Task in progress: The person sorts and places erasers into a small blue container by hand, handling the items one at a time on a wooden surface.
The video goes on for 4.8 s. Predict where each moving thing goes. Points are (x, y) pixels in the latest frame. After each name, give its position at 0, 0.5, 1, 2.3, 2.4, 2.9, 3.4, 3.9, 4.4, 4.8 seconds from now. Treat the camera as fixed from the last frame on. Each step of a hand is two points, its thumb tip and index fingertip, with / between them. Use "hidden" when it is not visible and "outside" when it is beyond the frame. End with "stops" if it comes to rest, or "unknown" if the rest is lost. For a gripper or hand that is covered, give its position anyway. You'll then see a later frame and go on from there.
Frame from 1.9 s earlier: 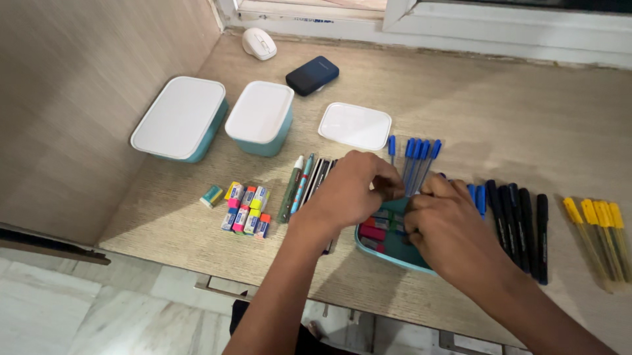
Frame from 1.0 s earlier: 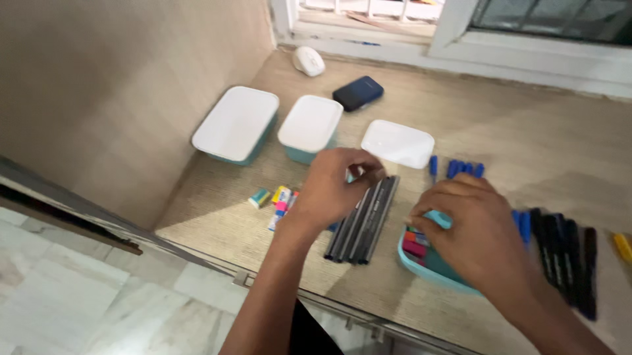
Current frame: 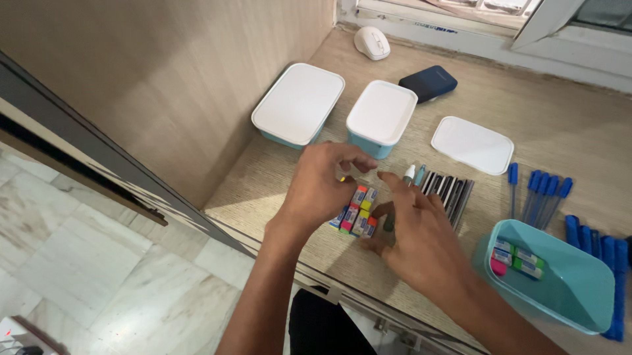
orange eraser in paper sleeve: (369, 228) (407, 219) (514, 204) hidden hidden hidden hidden hidden hidden hidden
left hand: (351, 184)/(371, 161) (365, 185)/(396, 172) (488, 201)/(506, 191) (566, 213)/(574, 206) (563, 213)/(570, 206) (558, 216)/(570, 207) (561, 214)/(565, 204) (528, 189)/(535, 178) (435, 165)/(439, 153) (355, 161)/(360, 147)
right hand: (363, 245)/(384, 171) (413, 238)/(429, 157) (519, 232)/(513, 204) (533, 286)/(525, 280) (531, 284)/(524, 276) (514, 283)/(502, 261) (515, 280)/(507, 269) (499, 260)/(511, 248) (440, 218)/(435, 203) (390, 209)/(386, 190)

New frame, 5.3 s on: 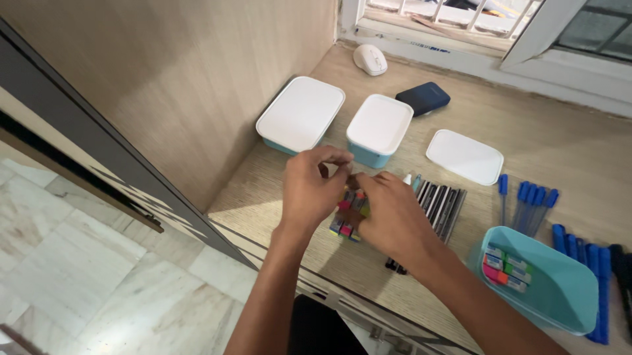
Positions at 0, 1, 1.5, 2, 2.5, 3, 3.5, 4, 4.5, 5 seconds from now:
pink eraser in paper sleeve: (347, 199) (496, 197) (519, 287) (494, 291) hidden hidden hidden hidden (505, 294) (505, 294)
left hand: (347, 167)/(349, 155) (478, 176)/(485, 162) (548, 213)/(557, 201) (555, 217)/(560, 205) (551, 217)/(555, 205) (553, 213)/(556, 201) (549, 214)/(556, 204) (550, 214)/(555, 203) (527, 193)/(535, 181) (386, 161)/(388, 151)
right hand: (340, 216)/(358, 192) (499, 210)/(493, 184) (534, 300)/(517, 284) (530, 311)/(514, 306) (527, 307)/(516, 310) (496, 283)/(484, 278) (511, 301)/(498, 293) (503, 287)/(486, 278) (492, 269)/(499, 263) (411, 206)/(403, 192)

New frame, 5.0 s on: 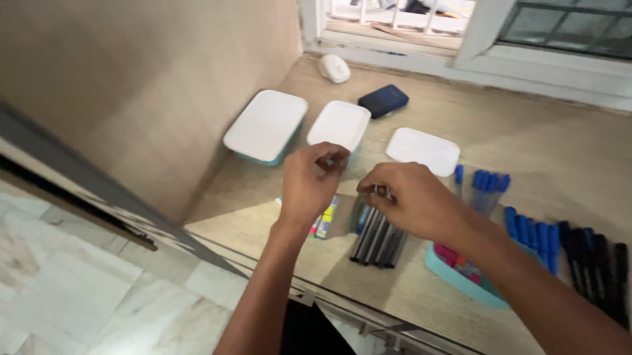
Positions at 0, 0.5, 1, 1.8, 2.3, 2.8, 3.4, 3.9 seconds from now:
yellow eraser in paper sleeve: (330, 210) (330, 210) (335, 208) (350, 205) (452, 204) (512, 271) (503, 273) (503, 273)
left hand: (343, 162)/(345, 152) (306, 176)/(311, 162) (316, 173)/(319, 161) (344, 167)/(346, 156) (429, 184)/(432, 175) (503, 197)/(515, 188) (506, 216)/(521, 203) (516, 223)/(513, 212)
right hand: (368, 201)/(361, 189) (334, 208)/(328, 185) (336, 213)/(333, 180) (354, 206)/(350, 193) (457, 209)/(452, 197) (519, 276)/(508, 267) (517, 269)/(506, 268) (542, 287)/(519, 278)

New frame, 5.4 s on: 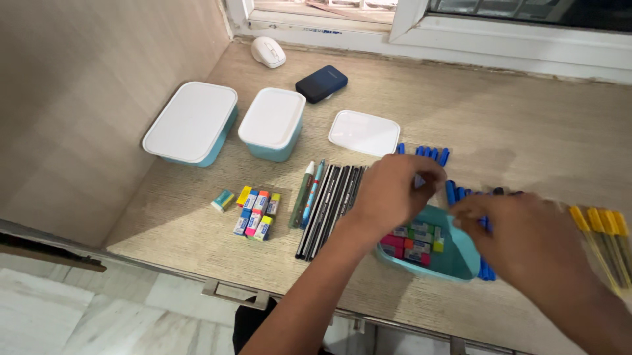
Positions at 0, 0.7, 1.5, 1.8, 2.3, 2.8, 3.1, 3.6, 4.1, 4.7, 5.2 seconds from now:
yellow eraser in paper sleeve: (264, 228) (264, 228) (264, 228) (264, 228) (283, 223) (358, 185) (422, 191) (438, 255) (430, 256) stops
left hand: (433, 187)/(443, 175) (345, 155)/(353, 142) (254, 157)/(248, 144) (250, 152)/(244, 139) (266, 143)/(262, 130) (354, 135)/(351, 123) (411, 155)/(413, 142) (446, 179)/(451, 167) (444, 184)/(448, 175) (438, 183)/(445, 176) (435, 183)/(441, 178)
right hand: (461, 224)/(458, 220) (352, 160)/(350, 152) (276, 218)/(280, 198) (258, 249)/(258, 191) (269, 240)/(271, 191) (348, 205)/(359, 175) (420, 210)/(425, 177) (448, 272)/(443, 247) (437, 273)/(434, 261) (451, 274)/(445, 262) (452, 262)/(448, 248)

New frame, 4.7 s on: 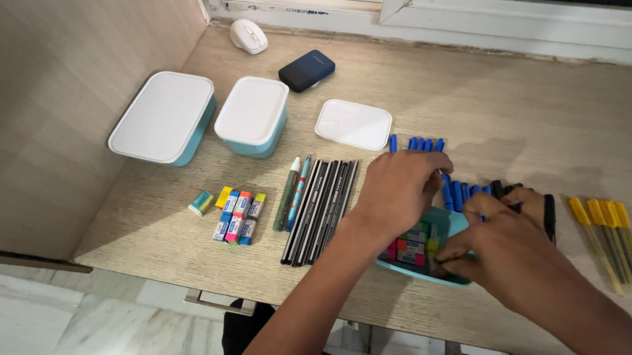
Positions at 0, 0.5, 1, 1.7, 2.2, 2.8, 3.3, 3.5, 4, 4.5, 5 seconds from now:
yellow eraser with white and blue sleeve: (257, 205) (257, 205) (257, 205) (257, 205) (257, 205) (257, 205) (257, 205) (257, 205) (258, 209) (290, 179) (395, 156)
left hand: (436, 179)/(444, 172) (433, 179)/(440, 174) (431, 178)/(439, 174) (367, 146)/(372, 132) (282, 160)/(289, 149) (216, 188)/(223, 180) (226, 183)/(233, 175) (229, 181)/(235, 171) (226, 177)/(231, 165) (261, 161)/(263, 149) (384, 143)/(384, 132)
right hand: (452, 277)/(445, 263) (453, 264)/(447, 248) (442, 262)/(444, 228) (379, 168)/(380, 158) (293, 172)/(293, 159) (260, 203)/(249, 187) (264, 211)/(252, 182) (265, 210)/(252, 181) (278, 199)/(254, 180) (289, 190)/(279, 158) (402, 157)/(396, 148)

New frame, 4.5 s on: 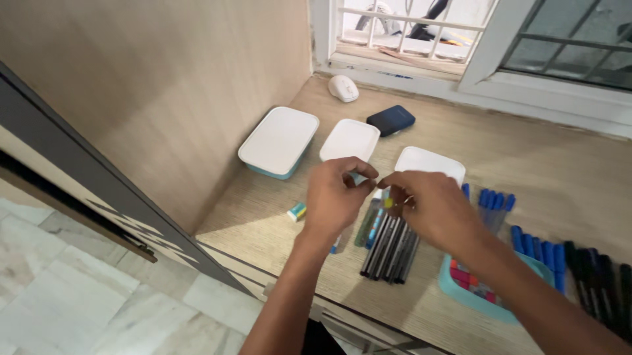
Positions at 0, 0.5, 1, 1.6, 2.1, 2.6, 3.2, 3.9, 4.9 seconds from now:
yellow eraser with white and blue sleeve: (389, 202) (492, 196) (548, 247) (521, 284) (516, 290) (520, 285) (518, 284) (523, 294) (523, 294)
left hand: (371, 184)/(374, 175) (479, 185)/(478, 177) (536, 238)/(532, 212) (523, 247)/(528, 231) (512, 243)/(537, 231) (519, 241)/(527, 220) (527, 245)/(533, 223) (477, 211)/(477, 200) (494, 238)/(502, 225)
right hand: (387, 211)/(381, 184) (497, 197)/(490, 191) (546, 262)/(541, 237) (529, 307)/(523, 286) (537, 295)/(522, 292) (527, 301)/(511, 230) (518, 299)/(520, 228) (524, 293)/(522, 242) (520, 278)/(516, 236)

